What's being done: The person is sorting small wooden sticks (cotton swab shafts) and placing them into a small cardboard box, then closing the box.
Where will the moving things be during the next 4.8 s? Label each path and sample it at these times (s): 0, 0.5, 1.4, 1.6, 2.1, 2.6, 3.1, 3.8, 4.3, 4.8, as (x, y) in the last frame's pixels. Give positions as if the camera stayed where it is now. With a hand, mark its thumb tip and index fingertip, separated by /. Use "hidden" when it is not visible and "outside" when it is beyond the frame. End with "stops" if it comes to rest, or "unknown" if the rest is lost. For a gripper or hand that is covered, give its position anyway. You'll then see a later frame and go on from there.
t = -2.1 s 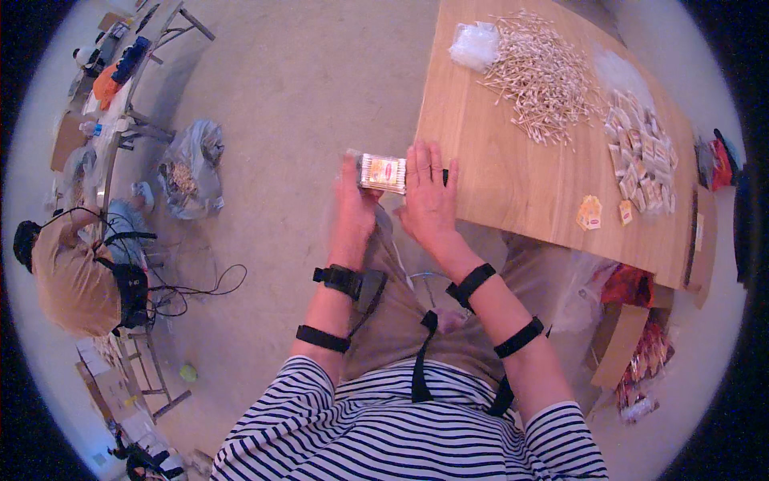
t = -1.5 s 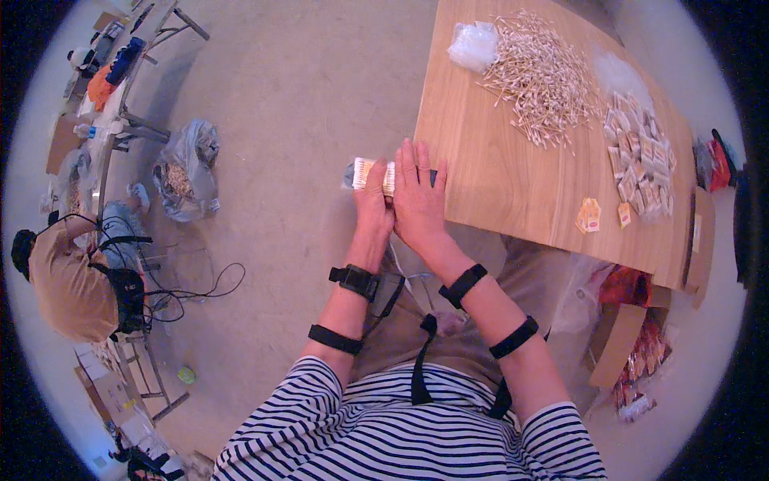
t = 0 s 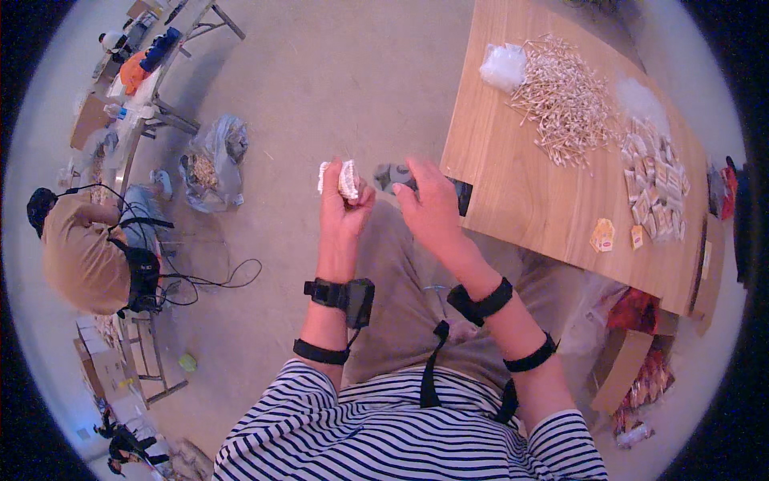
clear packet of cotton swabs with yellow label: (340, 180) (439, 207) (485, 230) (489, 224) (501, 223) (520, 219) (519, 221) (517, 207) (513, 203) (526, 209)
left hand: (333, 159)/(339, 174) (414, 161)/(442, 190) (478, 191)/(488, 188) (498, 210)/(509, 197) (500, 201)/(516, 194) (514, 206)/(519, 194) (513, 218)/(514, 212) (504, 202)/(504, 200) (500, 200)/(498, 200) (510, 207)/(506, 206)
right hand: (400, 188)/(409, 162) (463, 211)/(469, 210) (528, 253)/(540, 252) (510, 255)/(531, 252) (529, 247)/(533, 249) (544, 236)/(549, 238) (530, 223)/(536, 216) (533, 214)/(536, 214) (531, 212)/(539, 205) (549, 212)/(554, 203)

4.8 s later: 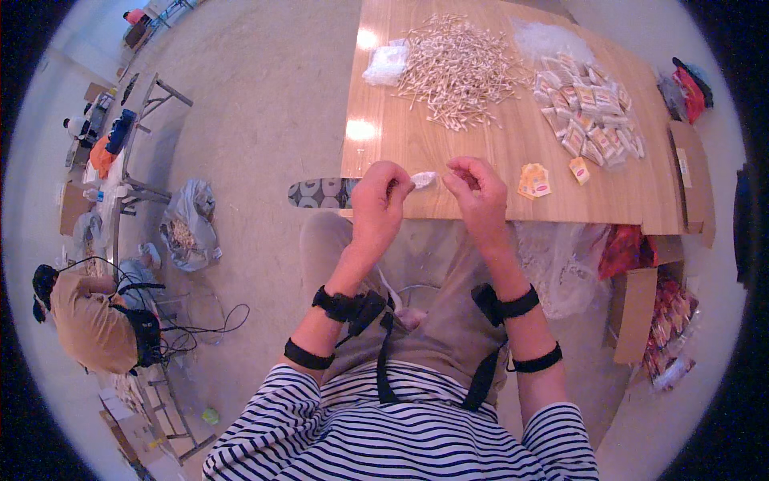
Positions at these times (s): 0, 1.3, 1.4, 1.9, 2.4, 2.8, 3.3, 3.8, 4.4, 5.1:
clear packet of cotton swabs with yellow label: (422, 182) (420, 193) (419, 190) (417, 202) (413, 215) (416, 236) (417, 254) (421, 254) (421, 254) (443, 227)
left hand: (406, 185)/(400, 185) (406, 191)/(402, 191) (403, 190)/(399, 190) (405, 192)/(400, 190) (410, 211)/(401, 193) (411, 218)/(403, 198) (419, 213)/(407, 201) (423, 218)/(413, 196) (418, 220)/(410, 213) (441, 242)/(439, 219)
right hand: (446, 177)/(452, 166) (428, 185)/(436, 182) (433, 188)/(439, 183) (441, 192)/(447, 187) (441, 208)/(450, 204) (440, 222)/(449, 222) (435, 223)/(449, 223) (439, 227)/(451, 229) (436, 231)/(448, 230) (467, 220)/(475, 221)

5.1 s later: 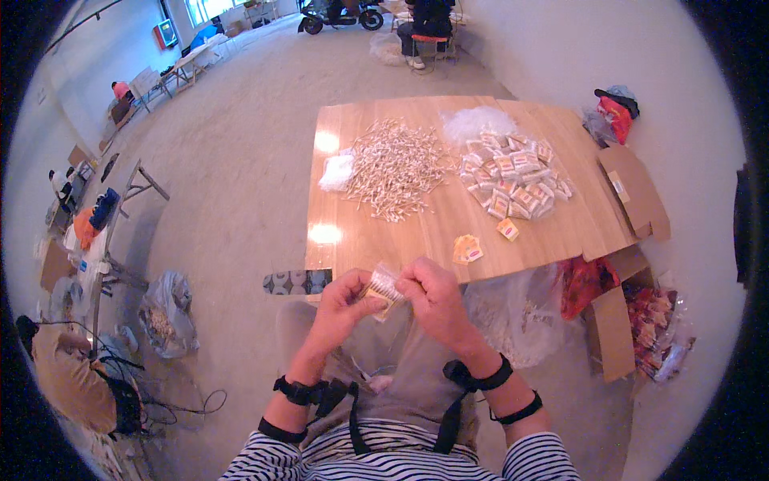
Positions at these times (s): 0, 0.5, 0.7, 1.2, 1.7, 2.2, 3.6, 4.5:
clear packet of cotton swabs with yellow label: (383, 292) (407, 304) (416, 306) (518, 254) (534, 223) (516, 249) (539, 209) hidden
left hand: (384, 304)/(380, 287) (408, 312)/(407, 299) (415, 313)/(415, 301) (396, 271)/(392, 268) (394, 269)/(384, 272) (417, 259)/(416, 260) (379, 252)/(376, 241) (331, 183)/(332, 178)
right hand: (399, 283)/(407, 283) (408, 288)/(428, 295) (419, 291)/(434, 301) (508, 255)/(510, 258) (525, 233)/(527, 238) (538, 234)/(527, 236) (545, 210)/(541, 219) (514, 270)/(516, 277)

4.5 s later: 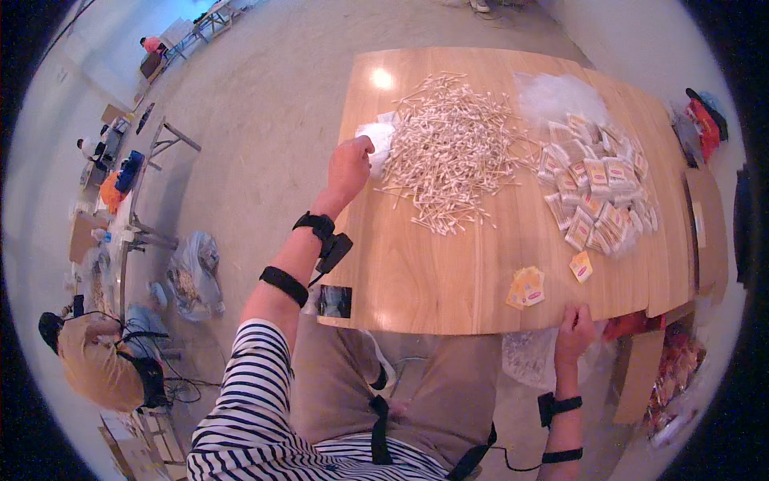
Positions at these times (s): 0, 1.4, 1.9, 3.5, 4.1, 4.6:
empty clear plastic bag: (375, 144) (316, 352) (295, 386) (319, 466) (327, 448) (343, 451)
left hand: (365, 158)/(368, 152) (329, 374)/(338, 349) (306, 399)/(300, 391) outside (326, 469)/(327, 466) (335, 474)/(344, 469)
right hand: (572, 306)/(572, 314) (335, 360)/(345, 357) (410, 401)/(421, 398) outside outside outside

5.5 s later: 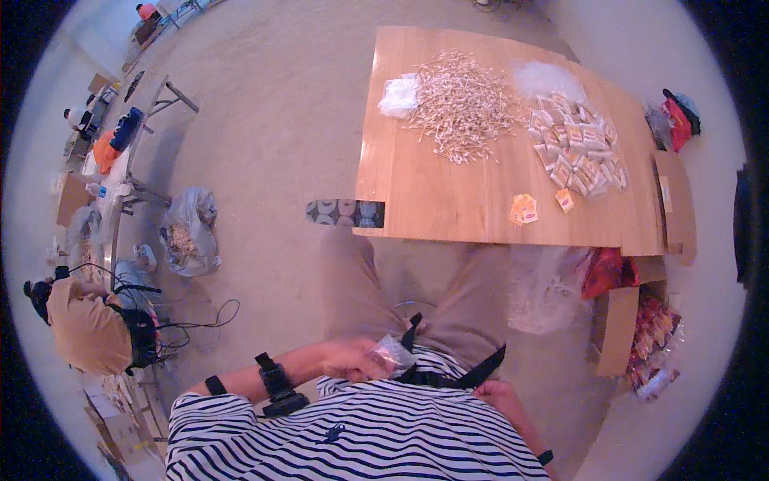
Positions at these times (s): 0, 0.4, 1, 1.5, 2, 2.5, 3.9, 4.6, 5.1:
empty clear plastic bag: (392, 356) (335, 378) (346, 364) (370, 261) (382, 257) (347, 247) (288, 216) (320, 212) (330, 214)
left hand: (388, 380)/(390, 373) (332, 399)/(343, 396) (351, 382)/(350, 381) (377, 265)/(383, 264) (396, 281)/(394, 268) (366, 262)/(360, 254) (307, 209)/(301, 211) (338, 213)/(327, 207) (348, 213)/(339, 210)
right hand: (470, 401)/(472, 401) (469, 401)/(471, 402) (476, 394)/(482, 401) (465, 298)/(470, 303) (411, 281)/(415, 279) (380, 253)/(386, 258) (403, 225)/(408, 231) (400, 227)/(405, 232) (393, 227)/(398, 229)

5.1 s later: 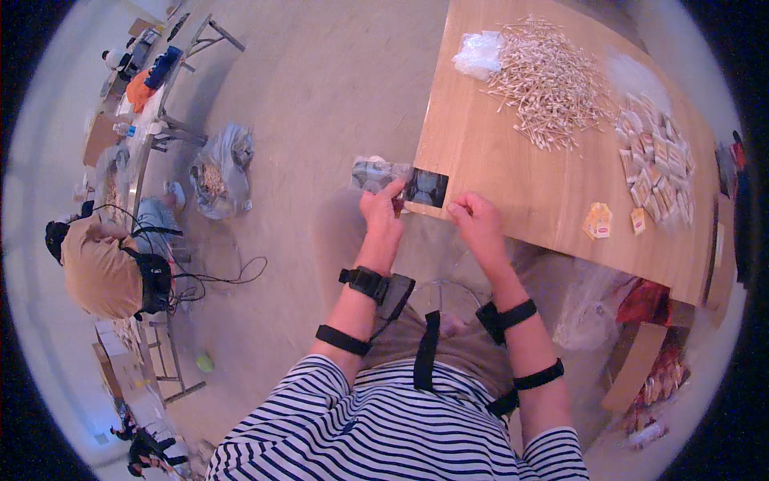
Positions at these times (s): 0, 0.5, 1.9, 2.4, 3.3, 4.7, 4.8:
left hand: (400, 179)/(390, 174) (384, 181)/(382, 179) (495, 239)/(495, 190) (499, 235)/(495, 186) (495, 232)/(489, 193) (494, 232)/(495, 197) (494, 232)/(495, 197)
right hand: (451, 207)/(456, 210) (449, 209)/(454, 211) (525, 179)/(527, 180) (533, 176)/(535, 176) (518, 185)/(517, 183) (507, 187)/(508, 183) (510, 186)/(512, 184)

